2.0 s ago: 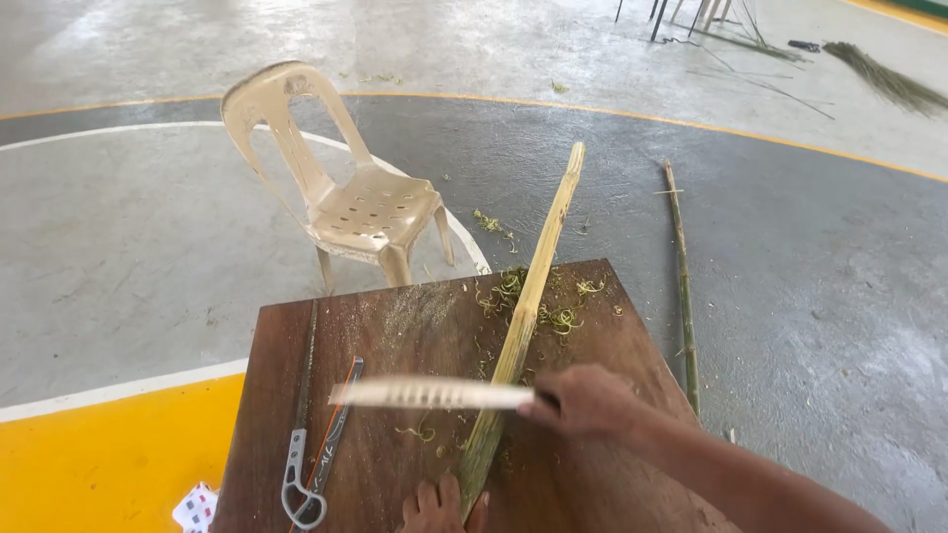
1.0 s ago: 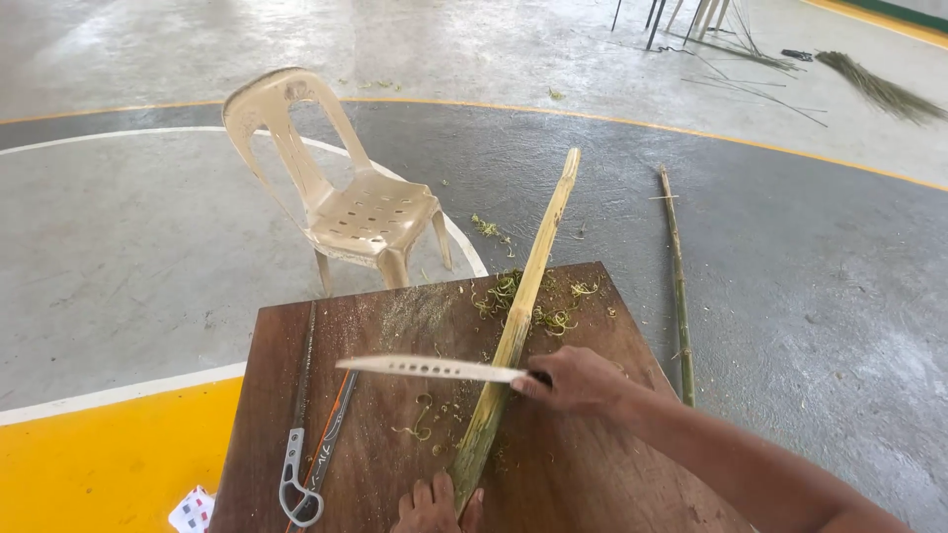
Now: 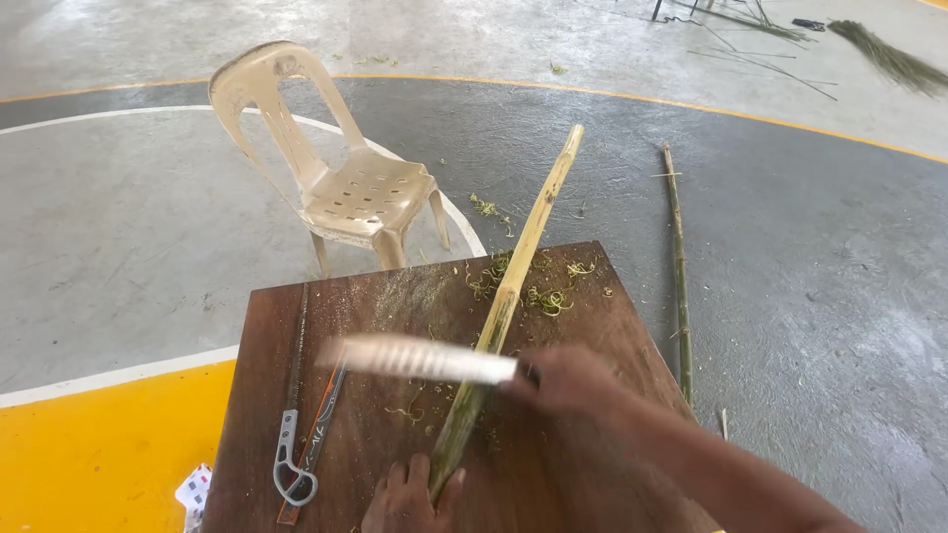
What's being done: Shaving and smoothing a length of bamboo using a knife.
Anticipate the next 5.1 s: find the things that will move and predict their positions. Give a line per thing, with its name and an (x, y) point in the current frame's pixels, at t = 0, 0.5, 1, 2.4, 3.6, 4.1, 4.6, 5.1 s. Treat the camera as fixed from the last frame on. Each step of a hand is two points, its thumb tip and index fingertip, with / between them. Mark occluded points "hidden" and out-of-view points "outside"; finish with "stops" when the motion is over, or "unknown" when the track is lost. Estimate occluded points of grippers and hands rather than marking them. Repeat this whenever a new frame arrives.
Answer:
large knife with perforated blade: (459, 364) (438, 358) (485, 296) (477, 308) (449, 370) (452, 350) (476, 322) (474, 320)
right hand: (509, 377)/(531, 374) (489, 380)/(516, 379) (516, 337)/(540, 344) (511, 337)/(528, 351) (500, 383)/(522, 387) (497, 370)/(517, 374) (515, 349)/(533, 353) (510, 355)/(534, 363)

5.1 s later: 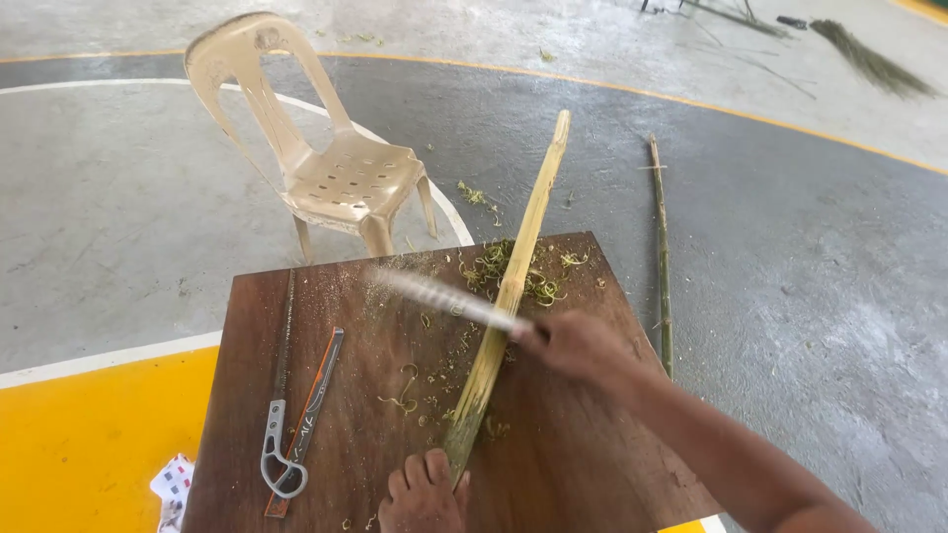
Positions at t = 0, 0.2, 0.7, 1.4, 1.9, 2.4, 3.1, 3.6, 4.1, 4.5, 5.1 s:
large knife with perforated blade: (478, 311) (460, 361) (456, 370) (510, 278) (506, 288) (510, 256) (419, 414) (426, 377) (481, 291) (452, 336) (462, 289)
thick shaved bamboo pole: (507, 302) (503, 298) (510, 302) (508, 303) (510, 311) (507, 303) (485, 312) stops
left hand: (465, 479)/(430, 452) (463, 478)/(430, 455) (467, 477)/(433, 454) (469, 486)/(435, 453) (467, 491)/(437, 451) (474, 476)/(435, 458) (424, 470)/(399, 458) (435, 470)/(397, 465) stops
right hand: (515, 347)/(538, 355) (498, 378)/(518, 379) (506, 369)/(527, 372) (533, 326)/(559, 334) (526, 322)/(552, 332) (534, 287)/(556, 301) (470, 422)/(495, 411) (473, 382)/(500, 380) (504, 330)/(522, 343) (498, 355)/(516, 358) (494, 325)/(516, 333)

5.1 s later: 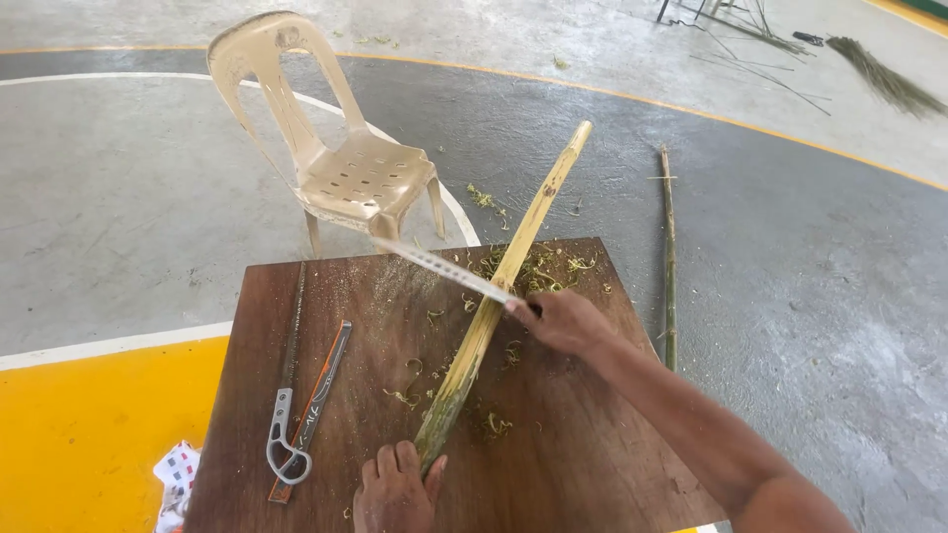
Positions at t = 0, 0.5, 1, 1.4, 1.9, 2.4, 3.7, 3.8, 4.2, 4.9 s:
large knife with perforated blade: (474, 283) (442, 353) (474, 304) (443, 370) (473, 302) (483, 283) (471, 292) (444, 366) (573, 263) (505, 375)
right hand: (504, 319)/(524, 329) (490, 344)/(507, 340) (509, 326)/(525, 328) (493, 368)/(510, 364) (504, 338)/(528, 348) (517, 316)/(541, 329) (507, 331)/(525, 332) (500, 359)/(512, 350) (596, 301)/(604, 317) (548, 378)/(567, 372)

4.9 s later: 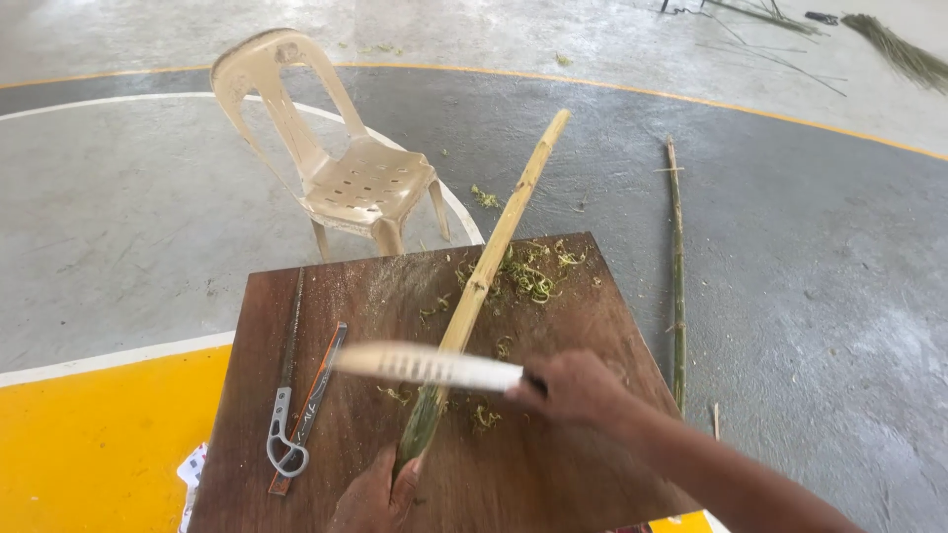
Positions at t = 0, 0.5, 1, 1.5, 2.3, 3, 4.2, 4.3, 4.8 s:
large knife with perforated blade: (474, 372) (578, 301) (594, 356) (606, 367) (606, 367) (606, 367) (509, 433) (490, 462) (647, 286)
thick shaved bamboo pole: (471, 302) (466, 314) (468, 338) (515, 340) (574, 330) (335, 325) (346, 360) (337, 364) (395, 369)
left hand: (412, 459)/(400, 451) (403, 455)/(408, 450) (453, 469)/(470, 464) (545, 478)/(535, 492) (487, 289)/(496, 266) (332, 405)/(301, 360) (346, 444)/(339, 441) (343, 440)/(337, 441) (392, 441)/(375, 428)
right hand: (519, 374)/(541, 369) (602, 331)/(624, 342) (599, 390)/(626, 353) (529, 373)/(514, 359) (708, 393)/(655, 369) (505, 502)/(498, 484) (559, 460)/(550, 446) (538, 465)/(529, 469) (648, 308)/(639, 320)

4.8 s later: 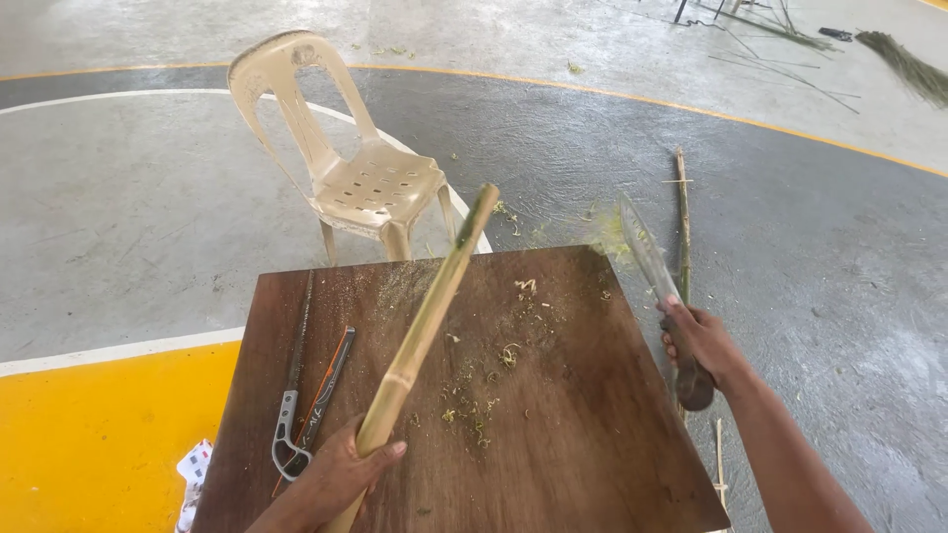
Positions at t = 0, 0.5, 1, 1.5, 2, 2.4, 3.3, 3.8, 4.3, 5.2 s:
large knife with perforated blade: (664, 289) (531, 326) (524, 348) (524, 330) (504, 333) (491, 342) (529, 293) (570, 250) (547, 278) (556, 250)
thick shaved bamboo pole: (403, 373) (446, 375) (455, 381) (482, 352) (495, 376) (496, 378) (496, 377) (496, 382) (492, 380) (489, 381)
left hand: (400, 448)/(383, 433) (435, 432)/(404, 402) (444, 427)/(415, 414) (473, 388)/(457, 354) (485, 422)/(460, 397) (484, 430)/(458, 397) (486, 431)/(461, 397) (482, 438)/(458, 404) (481, 427)/(455, 404) (478, 430)/(455, 400)
right hand: (664, 311)/(654, 323) (572, 384)/(572, 334) (550, 397)/(562, 345) (553, 362)/(576, 354) (542, 355)/(570, 360) (537, 352)/(555, 348) (563, 314)/(574, 322) (590, 289)/(600, 301) (560, 311)/(574, 318) (579, 289)/(598, 305)

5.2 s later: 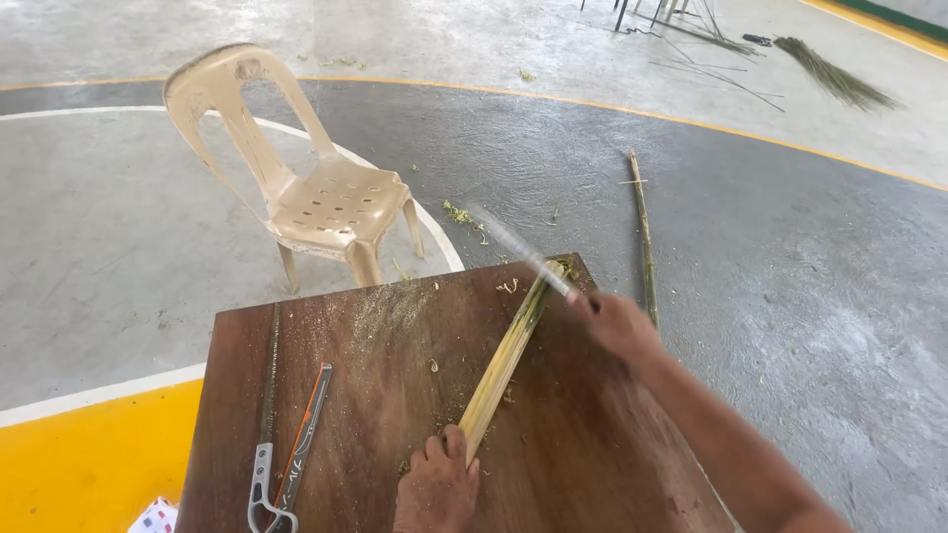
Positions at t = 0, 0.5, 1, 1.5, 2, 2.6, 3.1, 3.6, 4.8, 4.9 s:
large knife with perforated blade: (542, 266) (539, 268) (544, 260) (526, 302) (525, 304) (550, 274) (531, 302) (536, 274) (546, 255) (589, 251)
left hand: (473, 464)/(445, 432) (474, 460)/(443, 456) (476, 466)/(444, 451) (474, 467)/(442, 453) (468, 460)/(436, 448) (471, 462)/(438, 421) (465, 459)/(429, 437) (467, 457)/(433, 435) (466, 456)/(434, 428) (466, 453)/(434, 427)
right hand: (568, 306)/(585, 320) (558, 317)/(574, 332) (569, 303)/(576, 315) (549, 329)/(576, 342) (541, 332)/(557, 341) (580, 312)/(596, 323) (545, 342)/(564, 356) (551, 311)/(570, 321) (563, 281)/(575, 297) (588, 255)/(597, 273)

